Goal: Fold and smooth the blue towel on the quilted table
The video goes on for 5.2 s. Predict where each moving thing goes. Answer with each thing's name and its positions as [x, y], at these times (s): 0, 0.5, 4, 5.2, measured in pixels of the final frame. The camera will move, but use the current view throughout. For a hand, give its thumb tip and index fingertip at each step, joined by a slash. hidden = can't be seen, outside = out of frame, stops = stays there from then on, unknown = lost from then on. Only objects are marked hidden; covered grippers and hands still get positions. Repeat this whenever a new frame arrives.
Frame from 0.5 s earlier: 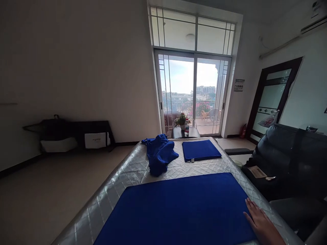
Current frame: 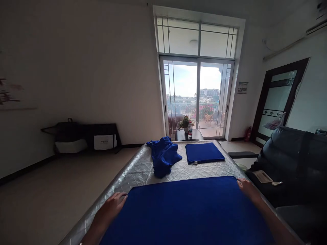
blue towel: [185, 211] [186, 203] stops
left hand: [125, 197]/[129, 196] [132, 186]/[133, 188] [161, 184]/[154, 177] [158, 227]/[156, 207]
right hand: [239, 183]/[236, 180] [234, 176]/[233, 178] [213, 180]/[215, 174] [202, 216]/[201, 198]

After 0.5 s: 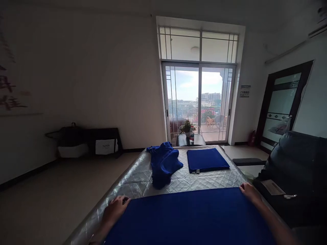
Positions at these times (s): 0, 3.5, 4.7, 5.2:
left hand: [127, 199]/[128, 201] [159, 198]/[152, 189] outside/[152, 227] unknown
right hand: [241, 188]/[240, 190] [218, 194]/[219, 186] [206, 240]/[204, 216] outside/[243, 224]

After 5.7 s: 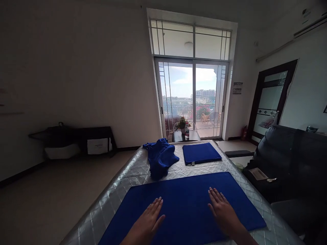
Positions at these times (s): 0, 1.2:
left hand: [161, 218]/[164, 202] [167, 191]/[164, 183]
right hand: [210, 205]/[207, 192] [200, 186]/[201, 179]

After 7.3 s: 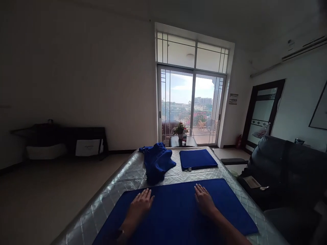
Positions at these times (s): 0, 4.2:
right hand: [194, 194]/[193, 187] [222, 177]/[225, 178]

